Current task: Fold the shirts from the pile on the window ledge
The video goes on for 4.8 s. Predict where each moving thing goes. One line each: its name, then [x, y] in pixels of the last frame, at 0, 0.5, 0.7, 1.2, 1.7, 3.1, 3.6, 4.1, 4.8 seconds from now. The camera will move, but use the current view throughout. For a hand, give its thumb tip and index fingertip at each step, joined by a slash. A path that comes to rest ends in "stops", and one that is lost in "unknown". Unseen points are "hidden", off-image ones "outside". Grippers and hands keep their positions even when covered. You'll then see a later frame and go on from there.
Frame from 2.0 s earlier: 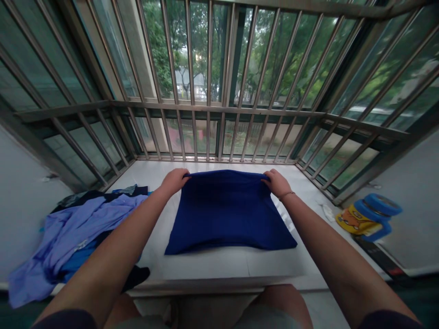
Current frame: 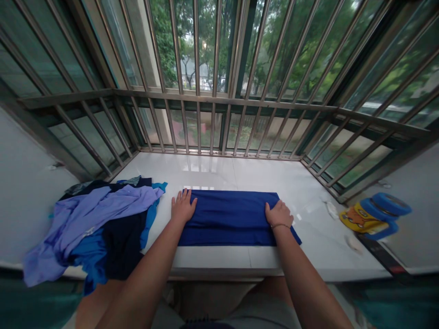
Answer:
royal blue shirt: [232, 218] [236, 231] [234, 229] [236, 241] [237, 232] [220, 236] [220, 234] [223, 233] [223, 231]
left hand: [195, 199]/[191, 191] [186, 229]/[191, 216] [180, 273]/[189, 254] [173, 267]/[177, 268] [183, 230]/[181, 227] [190, 221]/[189, 238] [196, 221]/[193, 223] [193, 212]/[192, 206] [215, 220]/[212, 207]
right hand: [268, 203]/[279, 201] [290, 230]/[296, 226] [287, 261]/[286, 243] [310, 272]/[304, 267] [292, 237]/[301, 240] [198, 242]/[192, 231] [195, 250]/[188, 245] [190, 256]/[189, 250] [238, 202]/[241, 204]

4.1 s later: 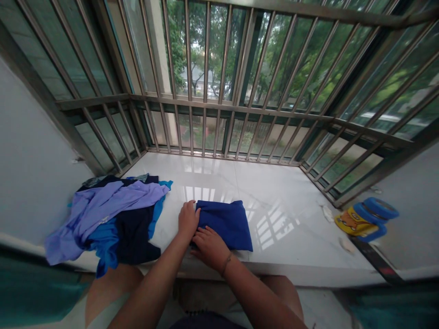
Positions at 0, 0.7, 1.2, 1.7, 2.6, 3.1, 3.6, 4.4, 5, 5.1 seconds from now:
royal blue shirt: [225, 224] [225, 222] [226, 223] [255, 214] [307, 215] stops
lavender printed T-shirt: [102, 207] [102, 207] [102, 207] [102, 207] [102, 207] [107, 205] [226, 267] [213, 277] [221, 272] [212, 286]
left hand: [196, 207]/[195, 203] [216, 216]/[214, 204] [212, 216]/[209, 205] [198, 226]/[195, 216] [187, 221]/[191, 216] [106, 214]/[104, 213] [217, 296]/[221, 293] [181, 248]/[184, 241] [214, 260]/[218, 257] [210, 256]/[215, 258]
right hand: [193, 247]/[192, 241] [238, 201]/[241, 203] [212, 244]/[215, 220] [252, 229]/[248, 213] [263, 246]/[261, 236] [264, 246]/[261, 235] [227, 266]/[222, 250] [251, 287]/[250, 277] outside/[198, 312] [231, 302]/[218, 289]

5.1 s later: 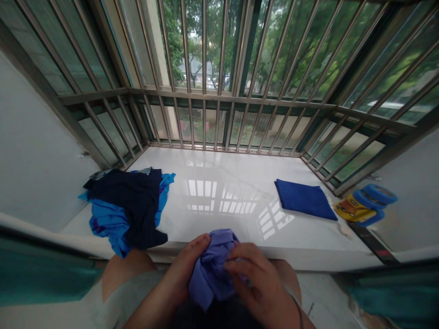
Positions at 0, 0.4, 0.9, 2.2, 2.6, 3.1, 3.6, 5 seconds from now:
lavender printed T-shirt: [215, 265] [209, 268] [238, 251] [222, 247] [227, 249] [228, 247] [217, 252] [228, 212]
left hand: [212, 237]/[217, 240] [213, 239]/[214, 249] [220, 254]/[220, 258] [172, 219]/[177, 220] [186, 234]/[183, 218] [178, 217]/[180, 220] [130, 237]/[136, 230] [208, 191]/[209, 187]
right hand: [232, 275]/[220, 263] [236, 248]/[230, 255] [256, 225]/[252, 239] [265, 245]/[263, 236] [273, 238]/[272, 247] [275, 236]/[275, 242] [290, 249]/[286, 254] [246, 191]/[245, 184]

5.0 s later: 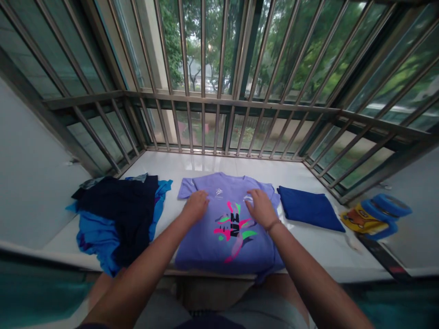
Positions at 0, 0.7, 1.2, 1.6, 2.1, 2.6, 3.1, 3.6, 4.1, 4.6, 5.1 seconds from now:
lavender printed T-shirt: [228, 224] [228, 227] [222, 231] [222, 230] [223, 229] [217, 229] [217, 228] [219, 231] [217, 229] [214, 227] [214, 227]
left hand: [207, 200]/[208, 195] [205, 240]/[201, 224] [195, 238]/[191, 228] [229, 206]/[230, 197] [227, 203]/[228, 194] [226, 203]/[228, 194] [226, 203]/[228, 194] [226, 201]/[227, 193] [238, 207]/[238, 196] [251, 222]/[253, 223] [252, 227]/[255, 228]
right hand: [247, 201]/[246, 194] [240, 249]/[238, 232] [277, 222]/[281, 217] [279, 215]/[279, 217] [275, 212]/[279, 215] [249, 246]/[244, 245] [265, 240]/[259, 231] [271, 230]/[269, 230] [270, 232]/[269, 229] [266, 230]/[269, 222] [272, 225]/[271, 225]

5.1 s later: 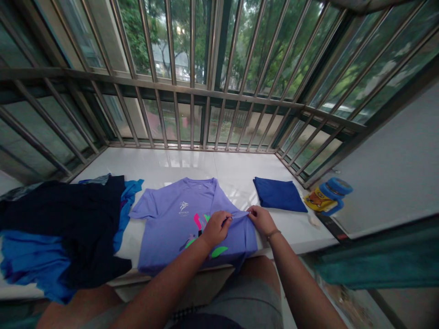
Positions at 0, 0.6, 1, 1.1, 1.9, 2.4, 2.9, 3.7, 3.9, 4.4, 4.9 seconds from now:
left hand: [230, 219]/[233, 220] [235, 224]/[237, 223] [228, 197]/[226, 189] [225, 193]/[220, 184] [222, 191]/[215, 179] [219, 189]/[214, 187] [218, 189]/[215, 188] [216, 192]/[214, 185] [198, 198]/[197, 189] [142, 202]/[138, 205] [153, 199]/[148, 191]
right hand: [249, 214]/[248, 215] [248, 221]/[243, 218] [248, 220]/[243, 218] [247, 220]/[242, 219] [247, 212]/[246, 214] [246, 260]/[250, 265] unknown

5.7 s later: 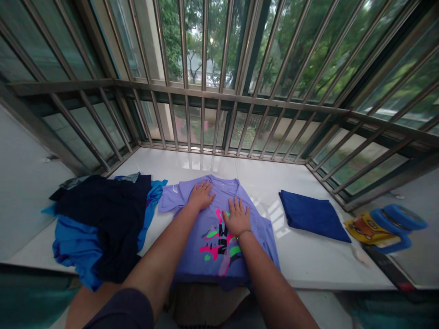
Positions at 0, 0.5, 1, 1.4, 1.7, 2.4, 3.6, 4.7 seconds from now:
left hand: [213, 193]/[213, 185] [169, 194]/[166, 196] [191, 222]/[193, 205] [175, 211]/[182, 209] [171, 212]/[179, 209] [177, 221]/[186, 214] [182, 205]/[182, 208] [212, 182]/[210, 182]
right hand: [223, 212]/[230, 200] [224, 211]/[230, 200] [219, 217]/[215, 203] [218, 212]/[211, 209] [218, 216]/[213, 215] [199, 209]/[197, 218] [203, 224]/[203, 221] [245, 269]/[239, 255]

